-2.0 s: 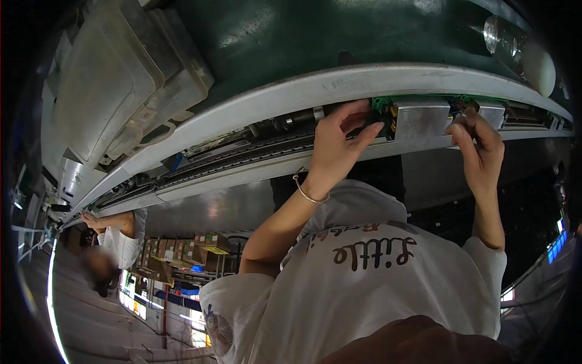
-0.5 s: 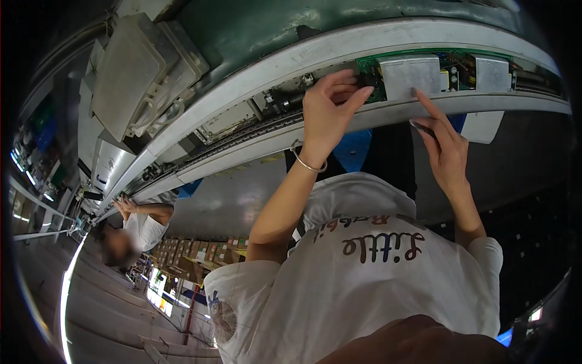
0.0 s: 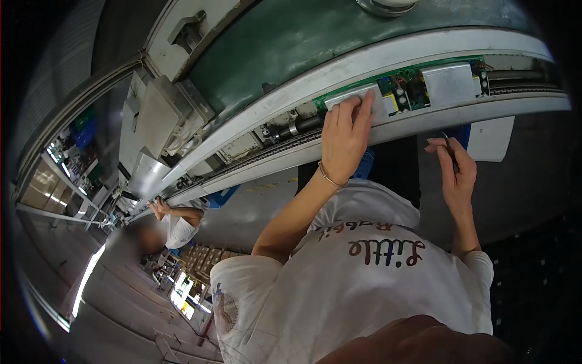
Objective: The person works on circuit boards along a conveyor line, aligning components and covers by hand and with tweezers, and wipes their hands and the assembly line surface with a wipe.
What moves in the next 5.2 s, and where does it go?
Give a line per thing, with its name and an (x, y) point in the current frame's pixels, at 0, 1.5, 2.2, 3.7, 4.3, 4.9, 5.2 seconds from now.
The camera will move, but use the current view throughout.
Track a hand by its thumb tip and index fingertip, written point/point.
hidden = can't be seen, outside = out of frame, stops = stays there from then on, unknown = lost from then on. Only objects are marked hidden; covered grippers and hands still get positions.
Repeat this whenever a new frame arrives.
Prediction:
black tweezers: (451, 152) (446, 131) (486, 158) (457, 126) (471, 121) (477, 132) (519, 151)
green circuit board with metal cover: (359, 105) (363, 103) (365, 104) (375, 98) stops
left hand: (368, 118)/(371, 93) (380, 129)/(375, 97) (376, 127)/(377, 110) (396, 146)/(391, 133) (418, 133)/(422, 121) (451, 108)/(462, 95) (451, 105)/(460, 92)
right hand: (439, 147)/(432, 140) (430, 134)/(428, 126) (476, 160)/(473, 154) (455, 128)/(460, 130) (466, 122)/(471, 126) (472, 130)/(475, 128) (520, 148)/(506, 138)

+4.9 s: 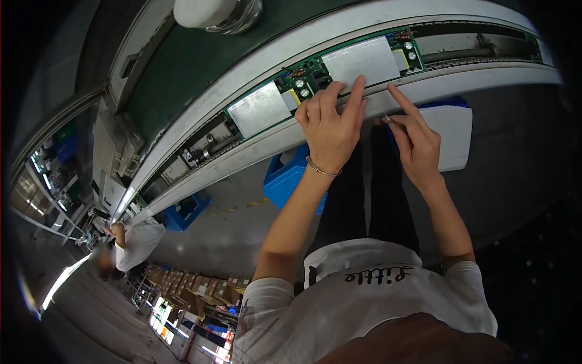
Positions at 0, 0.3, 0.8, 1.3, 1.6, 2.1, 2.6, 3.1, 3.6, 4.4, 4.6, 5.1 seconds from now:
black tweezers: (398, 126) (467, 138) (434, 117) (433, 115) (442, 113) (472, 104) (447, 90) (425, 104) (419, 101) (433, 101) (416, 124) (349, 114)
green circuit board with metal cover: (363, 63) (362, 63) (359, 62) (361, 61) (363, 61) (368, 62) (378, 59) (384, 56) stops
left hand: (356, 102)/(362, 80) (357, 98)/(362, 78) (357, 95)/(361, 76) (360, 95)/(363, 75) (359, 96)/(367, 75) (369, 98)/(369, 76) (378, 110)/(377, 85) (346, 133)/(346, 121) (311, 146)/(309, 133) (309, 145)/(301, 134) (301, 142)/(295, 130) (284, 140)/(267, 129)
right hand: (392, 124)/(395, 121) (467, 133)/(445, 125) (417, 101)/(425, 95) (418, 98)/(424, 92) (424, 100)/(436, 95) (460, 95)/(457, 86) (429, 84)/(422, 74) (408, 93)/(408, 97) (401, 84)/(399, 91) (421, 90)/(403, 96) (446, 108)/(409, 99) (338, 117)/(342, 108)

